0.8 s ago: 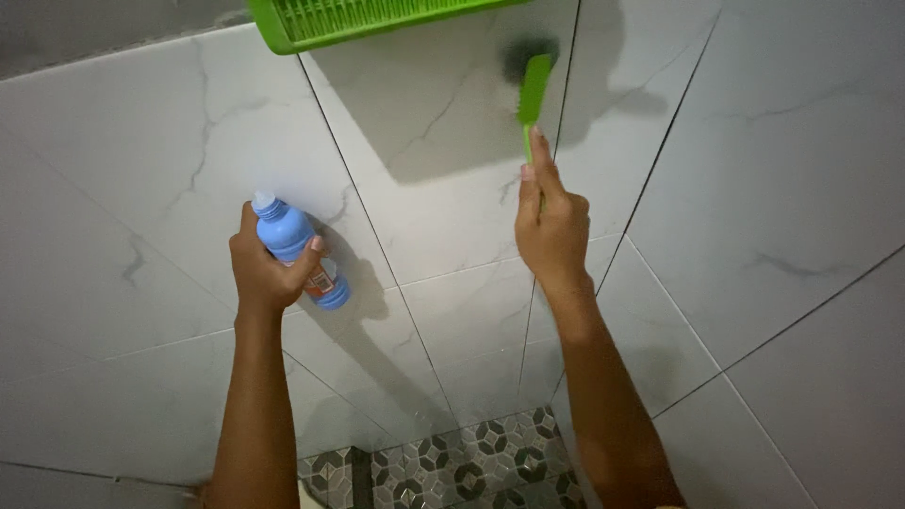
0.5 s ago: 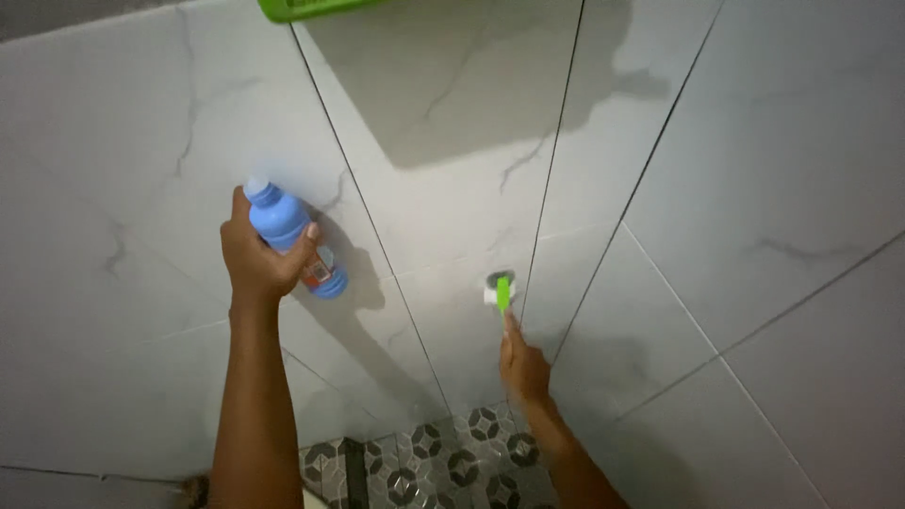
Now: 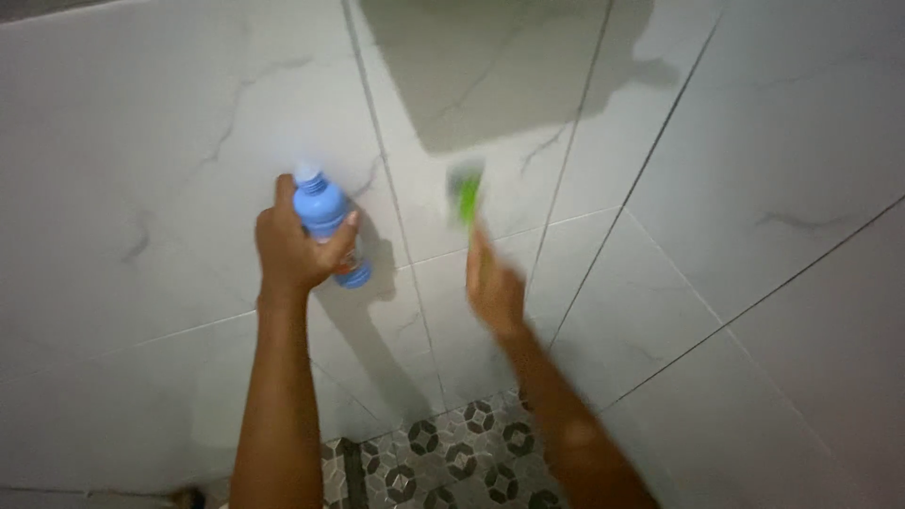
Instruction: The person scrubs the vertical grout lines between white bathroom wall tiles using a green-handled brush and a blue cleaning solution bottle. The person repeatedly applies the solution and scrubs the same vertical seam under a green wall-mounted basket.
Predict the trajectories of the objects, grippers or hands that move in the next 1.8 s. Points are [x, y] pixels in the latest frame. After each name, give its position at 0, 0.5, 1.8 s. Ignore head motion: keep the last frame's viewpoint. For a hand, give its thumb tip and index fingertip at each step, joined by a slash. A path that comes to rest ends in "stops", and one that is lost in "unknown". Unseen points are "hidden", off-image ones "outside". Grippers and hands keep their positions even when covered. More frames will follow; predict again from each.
green-handled scrub brush: [470, 212] [402, 129] [450, 165]
right hand: [478, 251]/[477, 226] [410, 205]/[401, 163] [451, 240]/[448, 203]

